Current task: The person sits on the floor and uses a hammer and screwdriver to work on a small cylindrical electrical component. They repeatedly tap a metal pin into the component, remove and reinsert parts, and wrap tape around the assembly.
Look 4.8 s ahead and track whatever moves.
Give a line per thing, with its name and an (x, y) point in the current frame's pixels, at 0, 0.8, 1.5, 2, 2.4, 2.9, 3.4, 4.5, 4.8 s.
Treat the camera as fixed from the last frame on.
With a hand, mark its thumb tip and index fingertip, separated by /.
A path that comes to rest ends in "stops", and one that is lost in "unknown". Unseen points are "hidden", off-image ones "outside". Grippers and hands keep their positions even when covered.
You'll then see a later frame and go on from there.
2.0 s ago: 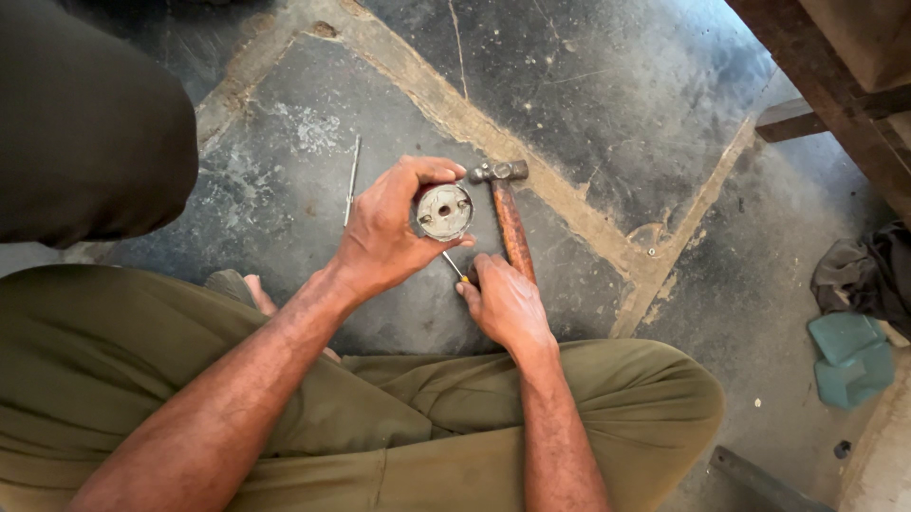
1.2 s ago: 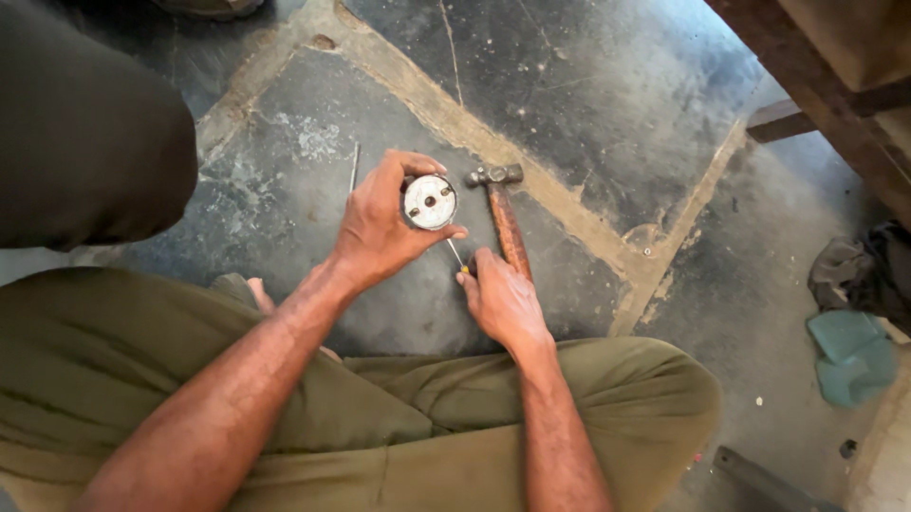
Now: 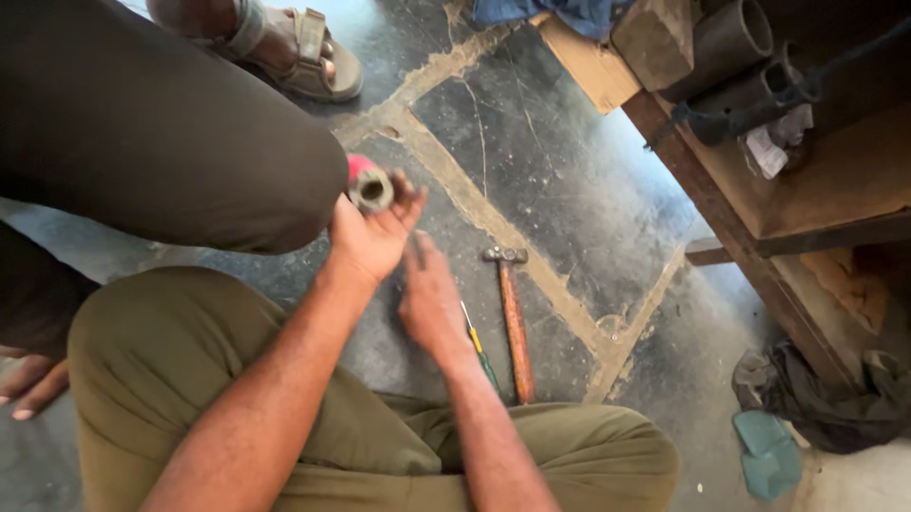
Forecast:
red cylindrical metal housing: (367, 185) (406, 235) (427, 246) (425, 245) (424, 245) (426, 247) (427, 259) (417, 268) (423, 275)
left hand: (345, 169)/(382, 172) (379, 209)/(421, 232) (405, 215)/(429, 241) (399, 215)/(432, 240) (399, 217)/(432, 239) (403, 218)/(424, 247) (410, 226)/(424, 255) (416, 261)/(398, 268) (426, 285)/(435, 260)
right hand: (416, 286)/(409, 241) (454, 310)/(450, 292) (446, 278)/(456, 255) (451, 272)/(459, 259) (449, 274)/(456, 262) (455, 279)/(457, 260) (450, 281)/(455, 269) (441, 296)/(445, 278) (439, 286)/(445, 264)

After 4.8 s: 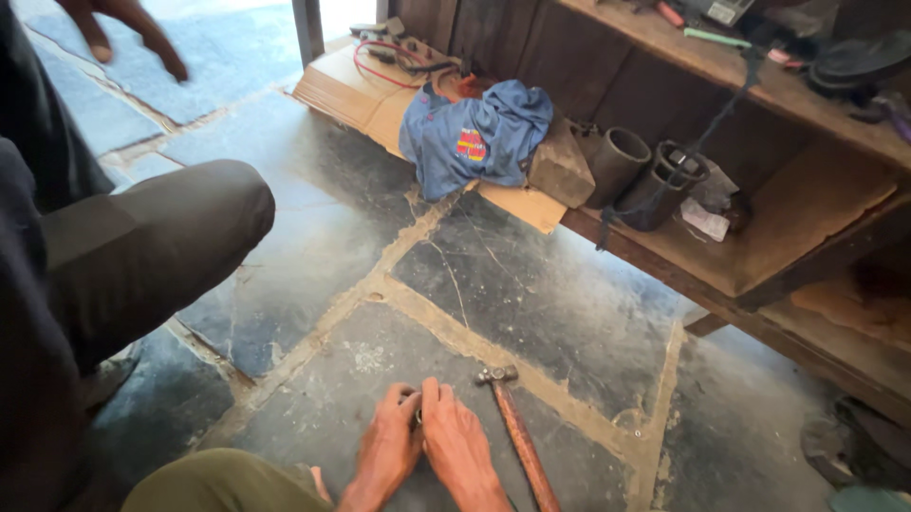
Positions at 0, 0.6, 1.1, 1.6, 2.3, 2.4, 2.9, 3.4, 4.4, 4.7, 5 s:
red cylindrical metal housing: (419, 415) (415, 413) (415, 413) (415, 413) (415, 413) (415, 413) (415, 413) (415, 413) (401, 400) (394, 392) (398, 390)
wooden-handled ball-peen hammer: (518, 437) (508, 426) (524, 449) (526, 459) (460, 445) (473, 435) (458, 432) (470, 426) (508, 472) stops
long metal pin: hidden hidden (409, 397) (411, 396) (417, 398) (419, 398) (415, 396) (412, 394) (404, 383) (385, 426) (392, 430)
left hand: (423, 424)/(424, 399) (428, 411)/(424, 406) (410, 412)/(415, 398) (412, 405)/(416, 396) (413, 406)/(418, 398) (413, 406)/(420, 398) (411, 403)/(417, 396) (408, 402)/(416, 395) (410, 416)/(392, 394) (371, 374)/(393, 384) (374, 365)/(403, 378)
right hand: (433, 421)/(430, 399) (497, 422)/(522, 394) (523, 404)/(519, 412) (523, 418)/(519, 407) (443, 444)/(463, 397) (455, 435)/(479, 384) (444, 443)/(466, 391) (455, 436)/(479, 385) (516, 429)/(509, 432) stops

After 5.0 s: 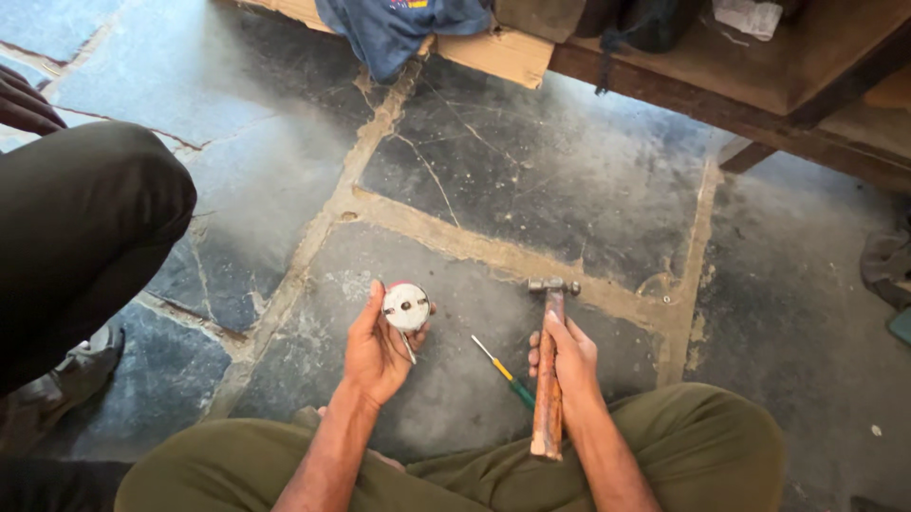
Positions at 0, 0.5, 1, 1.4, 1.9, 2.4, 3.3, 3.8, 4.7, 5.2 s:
red cylindrical metal housing: (406, 306) (393, 315) (424, 312) (435, 337) (427, 337) stops
wooden-handled ball-peen hammer: (549, 364) (549, 364) (547, 365) (549, 366) (545, 365) (545, 365) (499, 374) (503, 367) (488, 383) (513, 386)
long metal pin: (408, 348) (407, 359) (420, 329) (430, 309) (425, 300) (430, 312) (438, 316) (433, 311) (420, 318) (424, 320)
left hand: (372, 285)/(408, 292) (365, 283)/(406, 303) (439, 332)/(404, 315) (446, 361)/(427, 311) (431, 310)/(440, 303) (435, 320)/(443, 314) (433, 325)/(441, 317) (426, 324)/(431, 312) (420, 327)/(422, 318) (419, 333)/(424, 323)
right hand: (551, 318)/(542, 321) (548, 319)/(541, 323) (545, 319)/(537, 320) (547, 320)/(539, 322) (542, 320)/(534, 324) (540, 320)/(532, 323) (485, 377)/(515, 317) (487, 365)/(514, 305) (470, 379)/(489, 321) (497, 385)/(530, 325)

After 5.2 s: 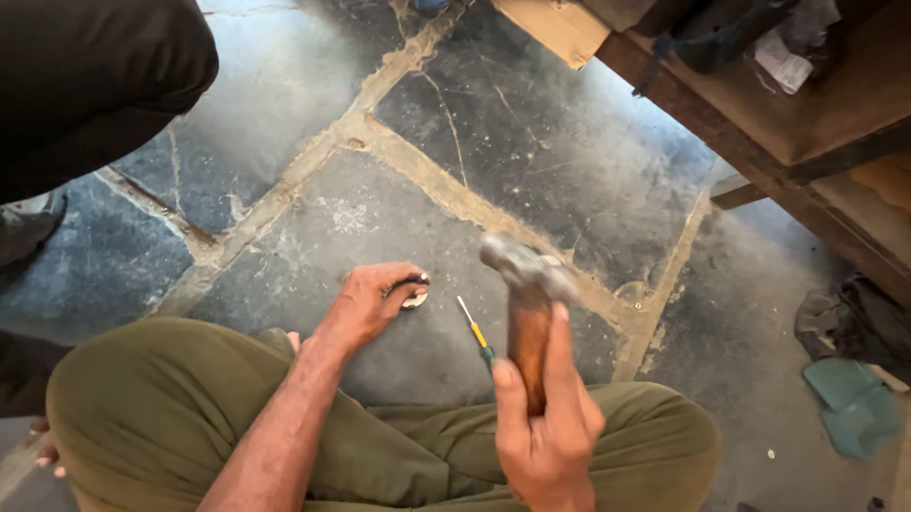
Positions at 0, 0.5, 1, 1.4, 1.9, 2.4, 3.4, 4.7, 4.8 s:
red cylindrical metal housing: (413, 294) (413, 294) (413, 294) (410, 294) (373, 272) (376, 264) (391, 269) (417, 295) (422, 293)
wooden-handled ball-peen hammer: (531, 363) (507, 345) (526, 284) (518, 300) (514, 312) stops
long metal pin: (421, 277) (417, 279) (345, 230) (366, 269) (393, 319) (393, 313) (346, 253) (494, 292) (492, 291)
left hand: (414, 289)/(420, 280) (412, 287)/(415, 279) (357, 233)/(356, 235) (425, 310)/(395, 281) (360, 244)/(390, 265) (360, 242)/(388, 256) (393, 251)/(369, 258) (424, 325)/(412, 256) (427, 317)/(422, 269)
right hand: (511, 358)/(558, 306) (478, 342)/(527, 288) (503, 289)/(528, 245) (491, 300)/(514, 267) (485, 306)/(510, 272) (486, 304)/(509, 276) (483, 312)/(508, 277) (494, 290)/(485, 279) (499, 292)/(488, 278)

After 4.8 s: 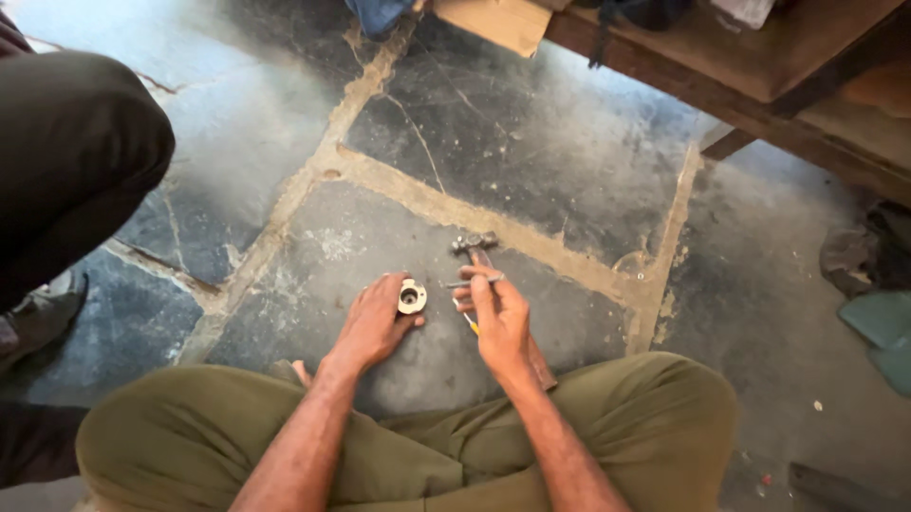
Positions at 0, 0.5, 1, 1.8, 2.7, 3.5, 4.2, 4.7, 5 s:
red cylindrical metal housing: (410, 297) (414, 315) (421, 323) (405, 315) hidden hidden hidden (416, 313) (416, 313)
wooden-handled ball-peen hammer: (504, 306) (504, 306) (504, 306) (488, 280) (505, 373) (468, 350) (499, 277) (517, 287) (517, 287)
long metal pin: (471, 282) (454, 307) (443, 308) (425, 290) (399, 297) (396, 276) (412, 265) (452, 275) (452, 275)
left hand: (419, 320)/(406, 274) (422, 333)/(420, 290) (446, 326)/(433, 297) (423, 305)/(415, 296) (417, 300)/(406, 295) (405, 282)/(398, 280) (397, 279)/(387, 286) (389, 311)/(342, 305) (375, 390)/(368, 328)
right hand: (478, 281)/(465, 271) (439, 310)/(453, 271) (453, 306)/(455, 272) (471, 283)/(494, 251) (515, 390)/(522, 322) (493, 358)/(508, 292) (493, 292)/(508, 250) (492, 294)/(511, 254) (491, 286)/(509, 245)

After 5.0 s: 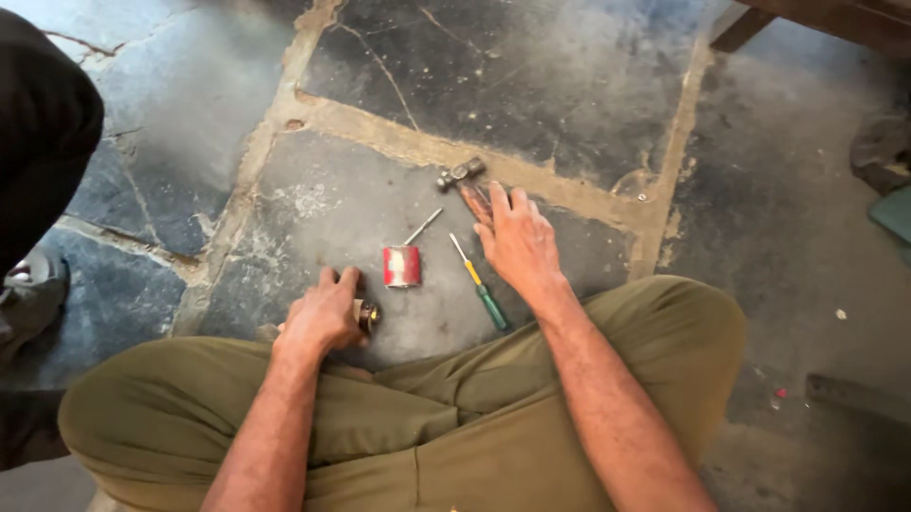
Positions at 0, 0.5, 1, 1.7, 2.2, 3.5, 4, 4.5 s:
red cylindrical metal housing: (401, 266) (401, 266) (396, 290) (386, 286) stops
tape-wrapped coil spool: (362, 316) (331, 278) (338, 220) (360, 212) (396, 237) (380, 248) (356, 229) (328, 223)
left hand: (367, 344)/(356, 283) (344, 303)/(342, 276) (360, 247)/(356, 205) (347, 218)/(374, 215) (380, 228)/(415, 238) (364, 231)/(393, 244) (343, 199)/(371, 213) (325, 198)/(351, 217)
right hand: (479, 231)/(496, 184) (402, 302)/(398, 236) (400, 283)/(411, 259) (400, 270)/(421, 221) (393, 264)/(413, 220) (423, 253)/(438, 212) (505, 221)/(519, 193) (491, 238)/(513, 210)

